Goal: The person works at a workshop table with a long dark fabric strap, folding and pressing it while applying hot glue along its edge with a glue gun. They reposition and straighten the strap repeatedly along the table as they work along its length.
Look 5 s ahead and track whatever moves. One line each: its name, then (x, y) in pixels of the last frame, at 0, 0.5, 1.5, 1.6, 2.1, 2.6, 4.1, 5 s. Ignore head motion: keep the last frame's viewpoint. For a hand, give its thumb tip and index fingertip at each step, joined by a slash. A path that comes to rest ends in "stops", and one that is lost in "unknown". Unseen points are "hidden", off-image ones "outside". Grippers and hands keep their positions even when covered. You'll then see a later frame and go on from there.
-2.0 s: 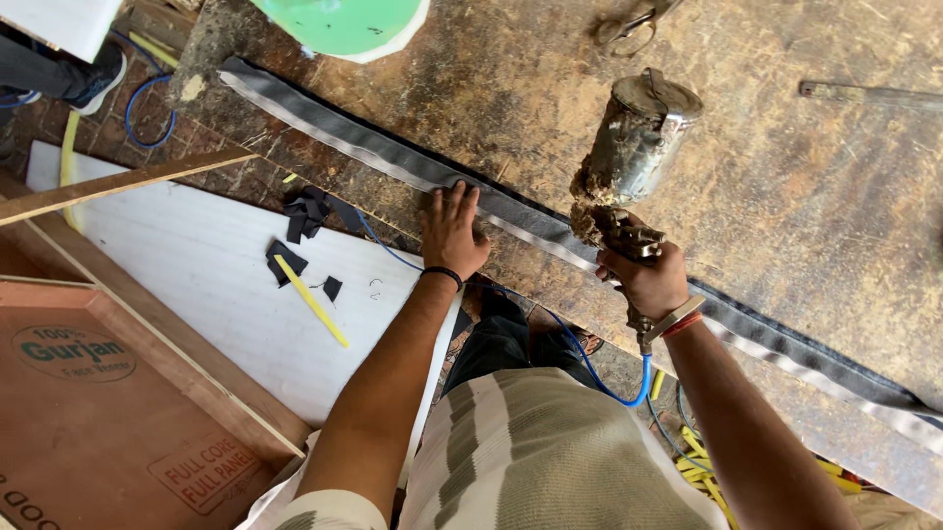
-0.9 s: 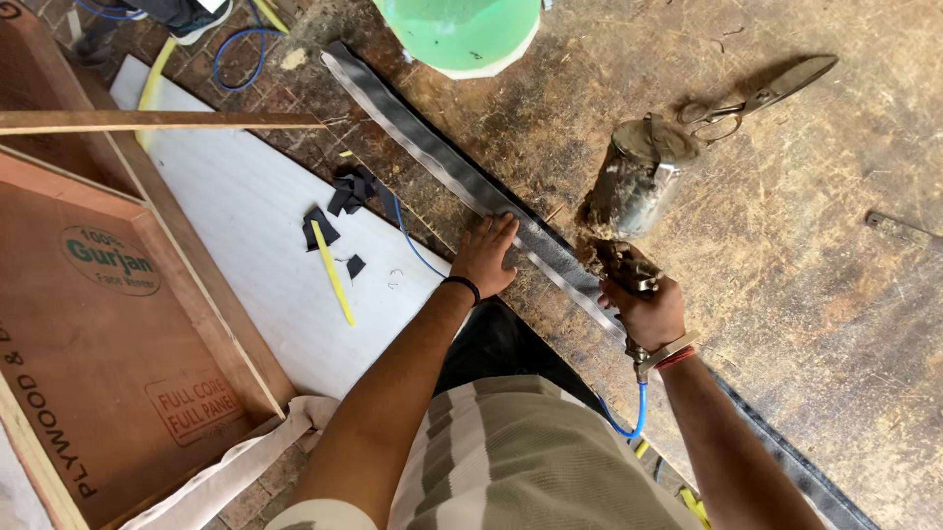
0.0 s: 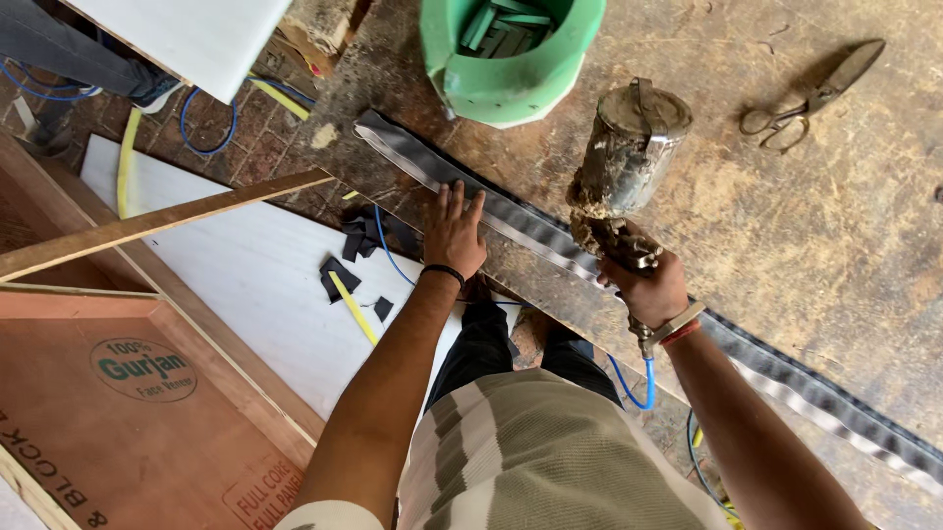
metal glue spray gun with blue hose: (622, 177) (573, 151) (491, 70) (506, 86) (664, 237) (837, 390) (747, 148) outside
long dark fabric strap: (582, 261) (571, 245) (564, 236) (568, 241) (627, 303) stops
left hand: (477, 234)/(477, 191) (448, 222)/(451, 178) (467, 235)/(469, 185) (465, 235)/(467, 184) (487, 220)/(502, 195) (559, 263)/(577, 251) (630, 286)/(626, 238) (410, 65)/(400, 54)
right hand: (605, 267)/(612, 234) (564, 234)/(574, 198) (487, 167)/(496, 137) (504, 182)/(513, 146) (621, 311)/(636, 279) (747, 427)/(766, 412) (643, 228)/(695, 189) (484, 210)/(498, 187)

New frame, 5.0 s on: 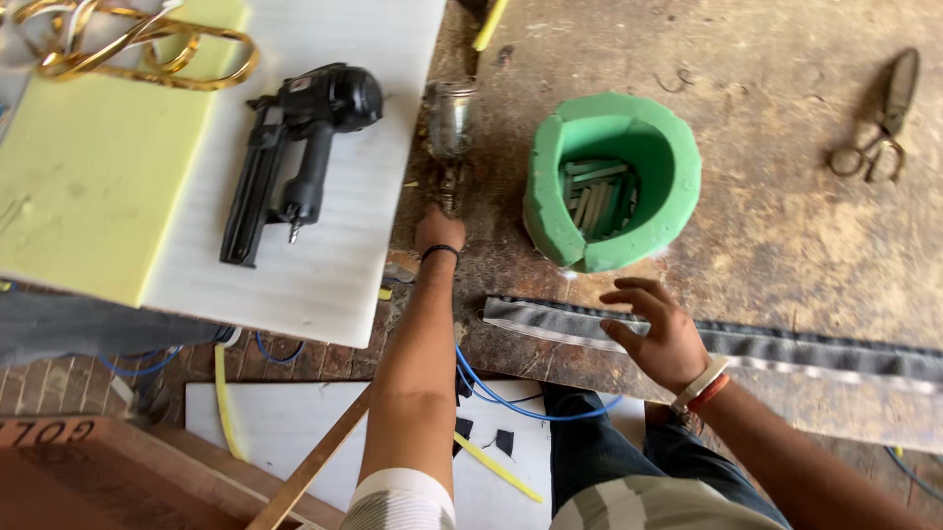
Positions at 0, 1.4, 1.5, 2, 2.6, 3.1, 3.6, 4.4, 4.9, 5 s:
long dark fabric strap: (729, 346) (771, 306) (774, 311) (764, 355) (781, 369) (794, 369) (810, 383) (792, 368) (782, 382) (783, 380)
left hand: (453, 215)/(439, 208) (889, 346)/(902, 335) (878, 344)/(887, 332) (926, 355)/(928, 350) outside outside outside outside/(942, 407) outside/(900, 403) outside/(902, 406)
right hand: (606, 324)/(606, 298) outside outside outside outside outside outside outside outside outside

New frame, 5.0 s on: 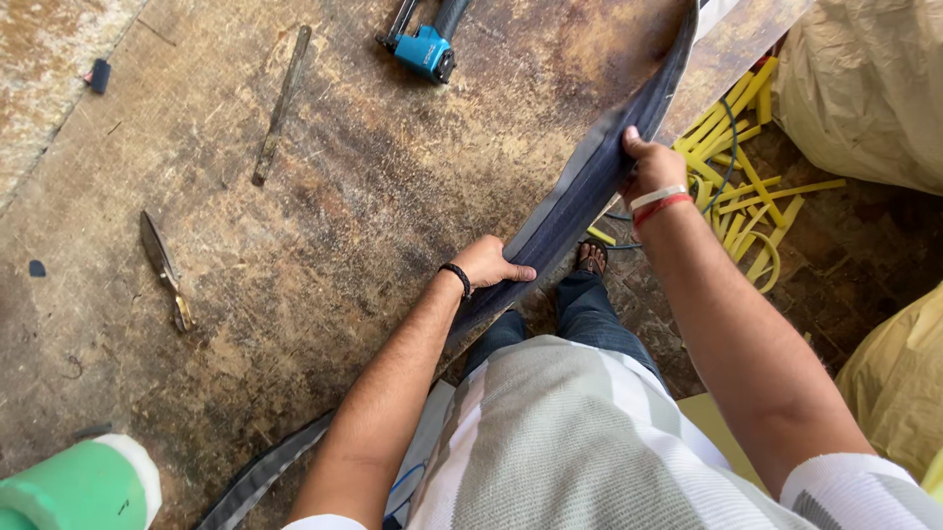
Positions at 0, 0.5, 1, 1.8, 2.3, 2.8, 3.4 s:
long dark fabric strap: (538, 247) (509, 274) (505, 269) (504, 279) (481, 263) (487, 277) (463, 306)
left hand: (533, 278)/(514, 265) (504, 308)/(481, 294) (517, 286)/(509, 272) (507, 317)/(482, 298) (486, 299)/(460, 291) (486, 319)/(461, 303) (450, 364)/(427, 341)
right hand: (629, 124)/(622, 132) (650, 72)/(642, 78) (519, 255)/(503, 273) (538, 200)/(538, 199) (544, 172)/(512, 178) (554, 140)/(541, 146) (592, 81)/(569, 83)

